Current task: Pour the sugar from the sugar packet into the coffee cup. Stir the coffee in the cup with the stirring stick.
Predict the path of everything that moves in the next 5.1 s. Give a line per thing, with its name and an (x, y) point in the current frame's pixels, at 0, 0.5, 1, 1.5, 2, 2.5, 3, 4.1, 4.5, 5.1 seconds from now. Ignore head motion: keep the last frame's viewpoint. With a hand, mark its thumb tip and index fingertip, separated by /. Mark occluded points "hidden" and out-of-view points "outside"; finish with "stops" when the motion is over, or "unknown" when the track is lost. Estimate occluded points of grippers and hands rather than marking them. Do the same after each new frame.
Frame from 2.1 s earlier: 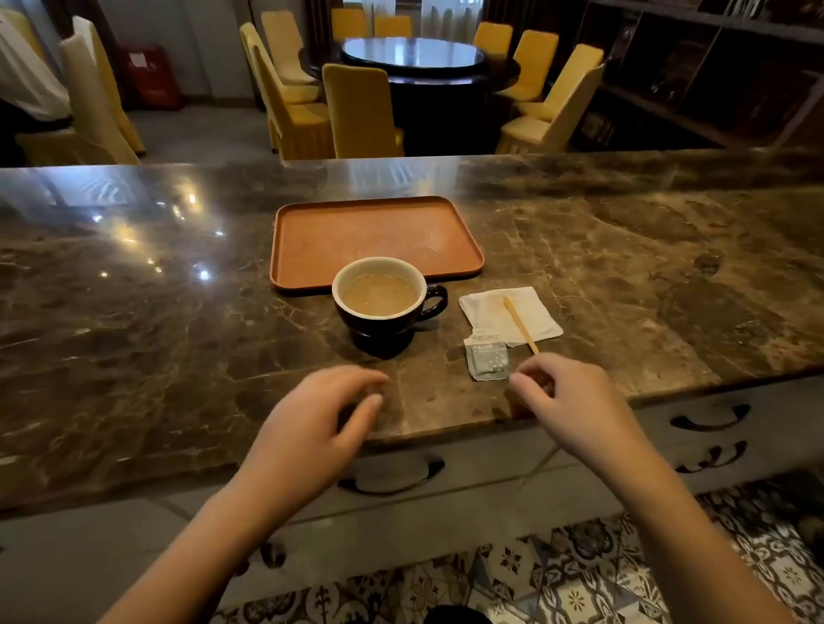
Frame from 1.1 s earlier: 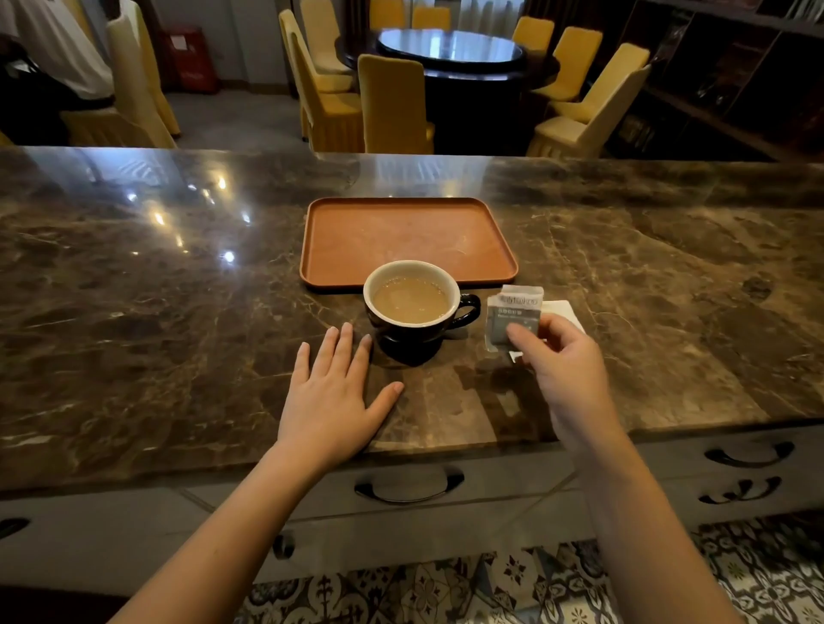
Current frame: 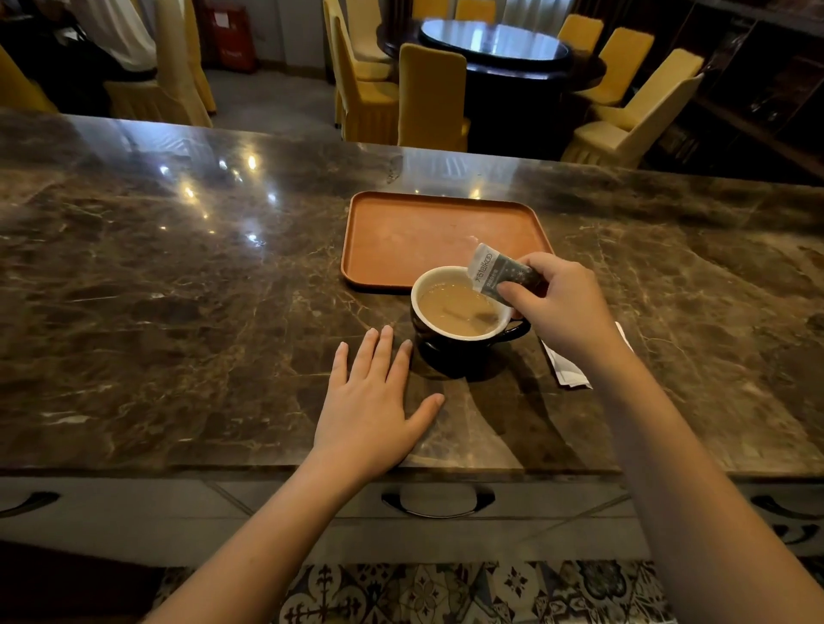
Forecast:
sugar packet: (500, 274) (499, 279) (497, 279) (496, 281) (495, 280) (496, 280) (512, 276) (584, 289) (615, 351) (580, 382)
right hand: (499, 278)/(496, 270) (492, 281)/(496, 276) (489, 281)/(498, 279) (492, 279)/(496, 277) (492, 278)/(492, 272) (490, 280)/(491, 272) (499, 275)/(495, 271) (591, 286)/(592, 274) (627, 340)/(625, 343) (582, 365)/(578, 355)

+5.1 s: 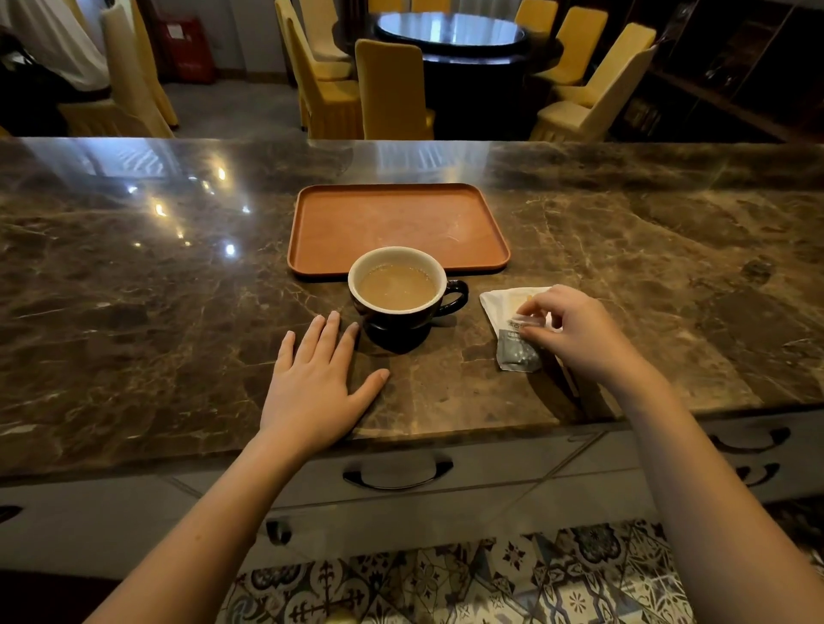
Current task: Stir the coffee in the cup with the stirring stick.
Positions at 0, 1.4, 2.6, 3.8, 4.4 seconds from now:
wooden stirring stick: (561, 364) (572, 306) (422, 263) (421, 242) (409, 262)
right hand: (520, 329)/(516, 319) (592, 335)/(593, 345) (433, 246)/(427, 243) (436, 218)/(428, 234) (424, 248)/(414, 259)

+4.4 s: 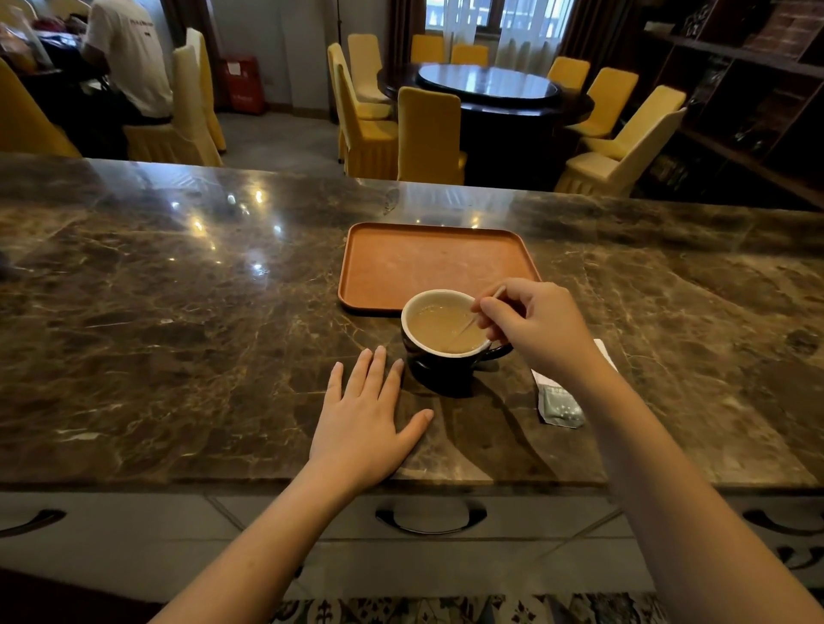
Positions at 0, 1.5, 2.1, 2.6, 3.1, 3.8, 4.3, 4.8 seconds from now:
wooden stirring stick: (478, 314) (472, 314) (492, 289) (451, 311) (502, 294) (525, 291) (571, 307) (629, 380)
right hand: (482, 297)/(472, 307) (489, 299)/(473, 302) (495, 260)/(490, 273) (453, 288)/(443, 302) (521, 269)/(508, 283) (546, 274)/(528, 276) (609, 299)/(588, 288) (646, 401)/(634, 380)

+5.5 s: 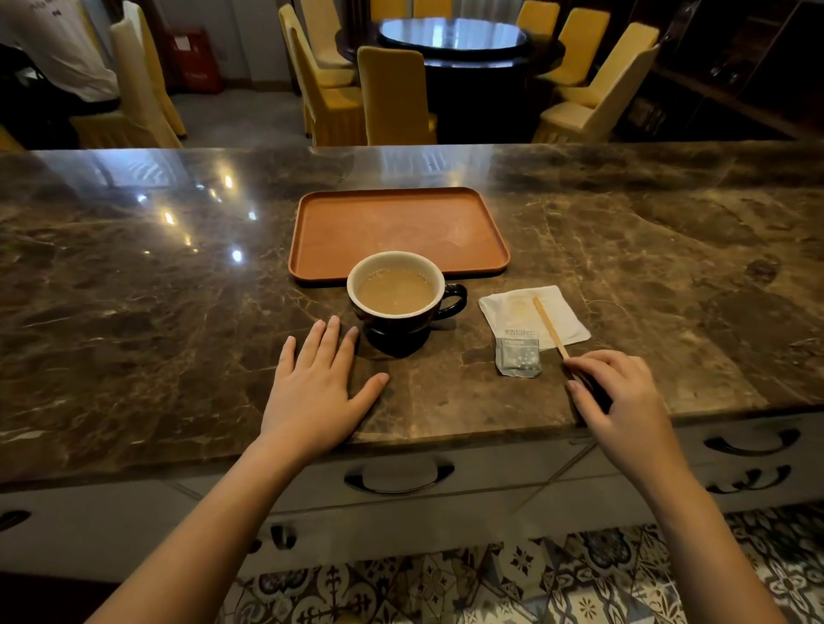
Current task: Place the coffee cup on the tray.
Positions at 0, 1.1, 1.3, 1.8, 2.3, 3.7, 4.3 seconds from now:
black coffee cup: (397, 297) (397, 297) (397, 297) (397, 296) (404, 226) (389, 206) (389, 208)
right hand: (571, 385)/(565, 361) (446, 285)/(447, 299) (444, 298)/(439, 303) (446, 291)/(443, 304) (450, 225)/(442, 238) (426, 205)/(421, 219) (456, 214)/(458, 197)

